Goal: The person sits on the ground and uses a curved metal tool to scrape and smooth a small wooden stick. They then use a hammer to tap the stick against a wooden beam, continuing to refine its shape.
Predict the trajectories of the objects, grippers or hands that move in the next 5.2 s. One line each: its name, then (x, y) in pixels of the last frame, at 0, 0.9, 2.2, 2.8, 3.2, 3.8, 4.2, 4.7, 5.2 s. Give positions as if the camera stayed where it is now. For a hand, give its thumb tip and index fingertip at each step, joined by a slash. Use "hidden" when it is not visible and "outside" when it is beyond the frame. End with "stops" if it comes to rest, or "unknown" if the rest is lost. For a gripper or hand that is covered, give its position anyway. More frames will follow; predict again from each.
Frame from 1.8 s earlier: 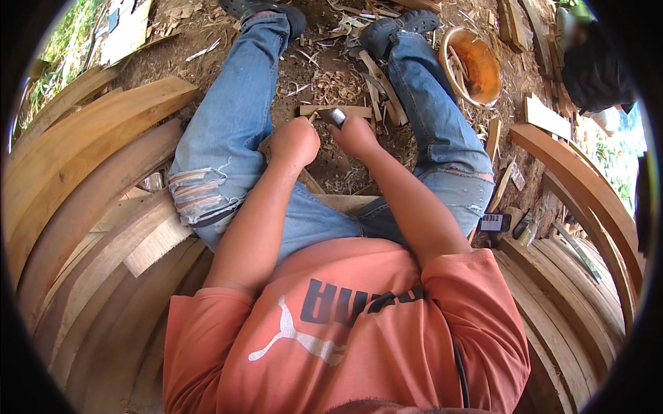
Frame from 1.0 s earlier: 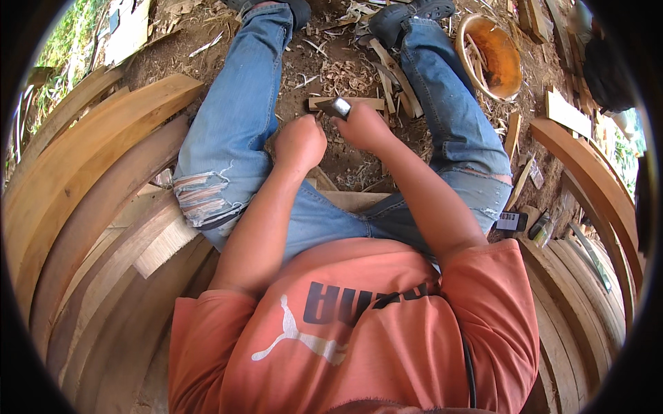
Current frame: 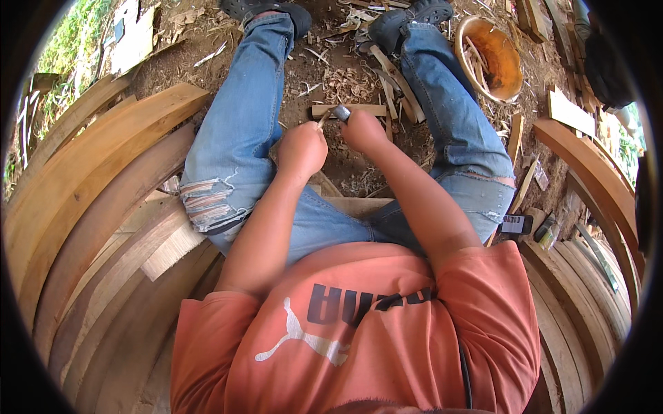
small hatchet with steel head and wooden handle: (340, 114) (335, 118) (323, 125) (316, 126) (316, 129) (314, 125) (317, 121) (315, 121) (322, 108)
small thin wooden stick: (322, 122) (324, 127) hidden (331, 113) (331, 115) (332, 110) (315, 133) (333, 109) (315, 126)
left hand: (319, 131)/(315, 135) (322, 138)/(321, 139) (319, 139)/(316, 147) (314, 149)/(312, 154) (316, 142)/(313, 147) (313, 141)/(309, 146) (313, 140)/(310, 144) (312, 138)/(308, 143) (313, 135)/(310, 132)
right hand: (339, 127)/(341, 114) (341, 129)/(333, 119) (336, 131)/(325, 119) (328, 137)/(315, 120) (332, 137)/(320, 119) (326, 135)/(315, 117) (327, 133)/(316, 116) (326, 133)/(313, 113) (332, 118)/(324, 104)

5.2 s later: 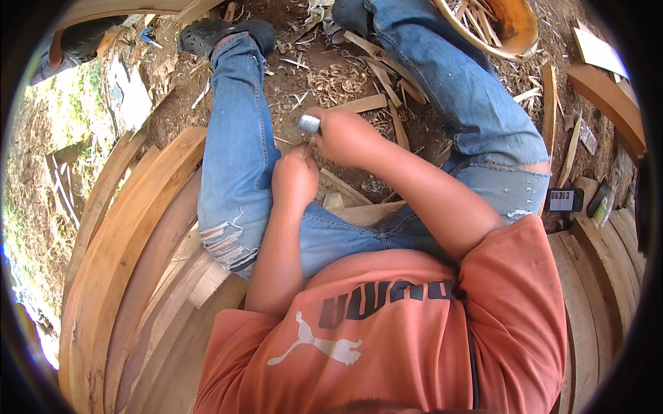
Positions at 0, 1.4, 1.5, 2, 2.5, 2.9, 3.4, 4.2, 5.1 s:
small hatchet with steel head and wooden handle: (309, 124) (324, 108) (326, 99) (324, 114) (327, 92) (324, 105) (329, 108) (332, 112) (331, 96)
small thin wooden stick: (310, 142) (315, 133) stops
right hand: (321, 132)/(310, 119) (331, 119)/(334, 108) (331, 113)/(335, 102) (328, 120)/(332, 108) (332, 106)/(334, 92) (331, 114)/(333, 103) (335, 116)/(334, 100) (338, 118)/(342, 108) (336, 111)/(338, 97)

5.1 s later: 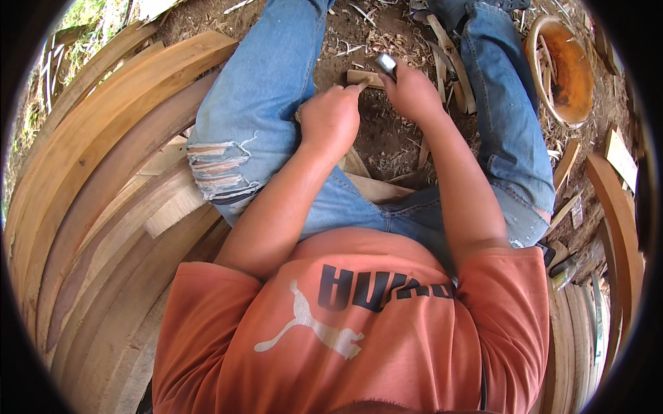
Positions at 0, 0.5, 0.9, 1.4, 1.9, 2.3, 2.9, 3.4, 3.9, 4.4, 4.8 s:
small hatchet with steel head and wooden handle: (384, 63) (373, 71) (372, 81) (402, 51) (389, 67) (381, 66) (383, 53) (392, 52) (379, 67) (374, 70) (368, 75)
right hand: (383, 79)/(389, 67) (371, 83)/(377, 65) (378, 88)/(383, 78) (397, 65)/(407, 56) (386, 79)/(397, 70) (381, 81)/(386, 67) (382, 69)/(389, 53) (391, 68)/(398, 54) (381, 82)/(390, 72) (374, 88)/(383, 75) (371, 88)/(378, 76)

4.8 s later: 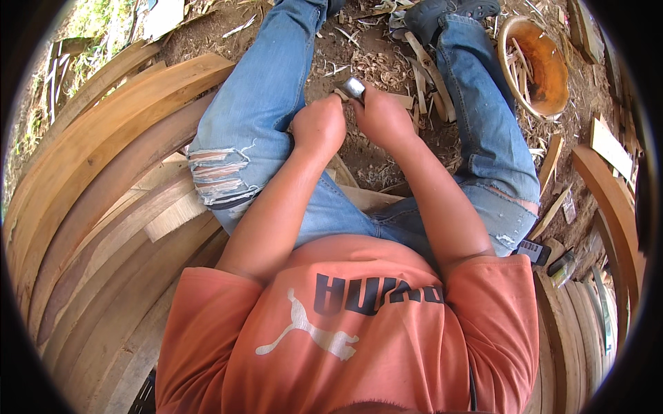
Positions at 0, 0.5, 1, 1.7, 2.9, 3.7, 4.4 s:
small hatchet with steel head and wooden handle: (353, 88) (355, 89) (362, 83) (359, 86) (373, 74) (365, 84) (368, 77)
right hand: (356, 100)/(362, 90) (362, 103)/(367, 90) (363, 96)/(372, 82) (359, 102)/(366, 90) (369, 91)/(377, 84) (369, 98)/(375, 88) (366, 93)/(375, 87)

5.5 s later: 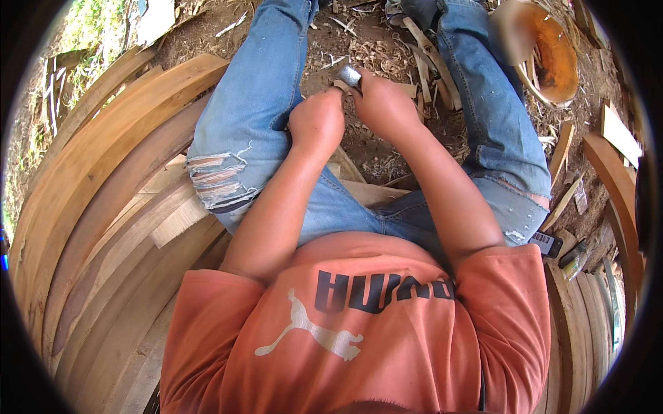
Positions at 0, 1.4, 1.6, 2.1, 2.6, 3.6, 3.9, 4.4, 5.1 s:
small hatchet with steel head and wooden handle: (350, 77) (363, 72) (361, 82) (364, 70) (358, 80) (363, 66) (369, 66) (354, 78) (357, 80)
right hand: (357, 92)/(363, 85) (373, 91)/(375, 82) (376, 94)/(377, 86) (365, 86)/(371, 74) (360, 94)/(366, 82) (365, 82)/(374, 72) (370, 83)/(378, 74) (357, 96)/(363, 82) (357, 94)/(365, 84)

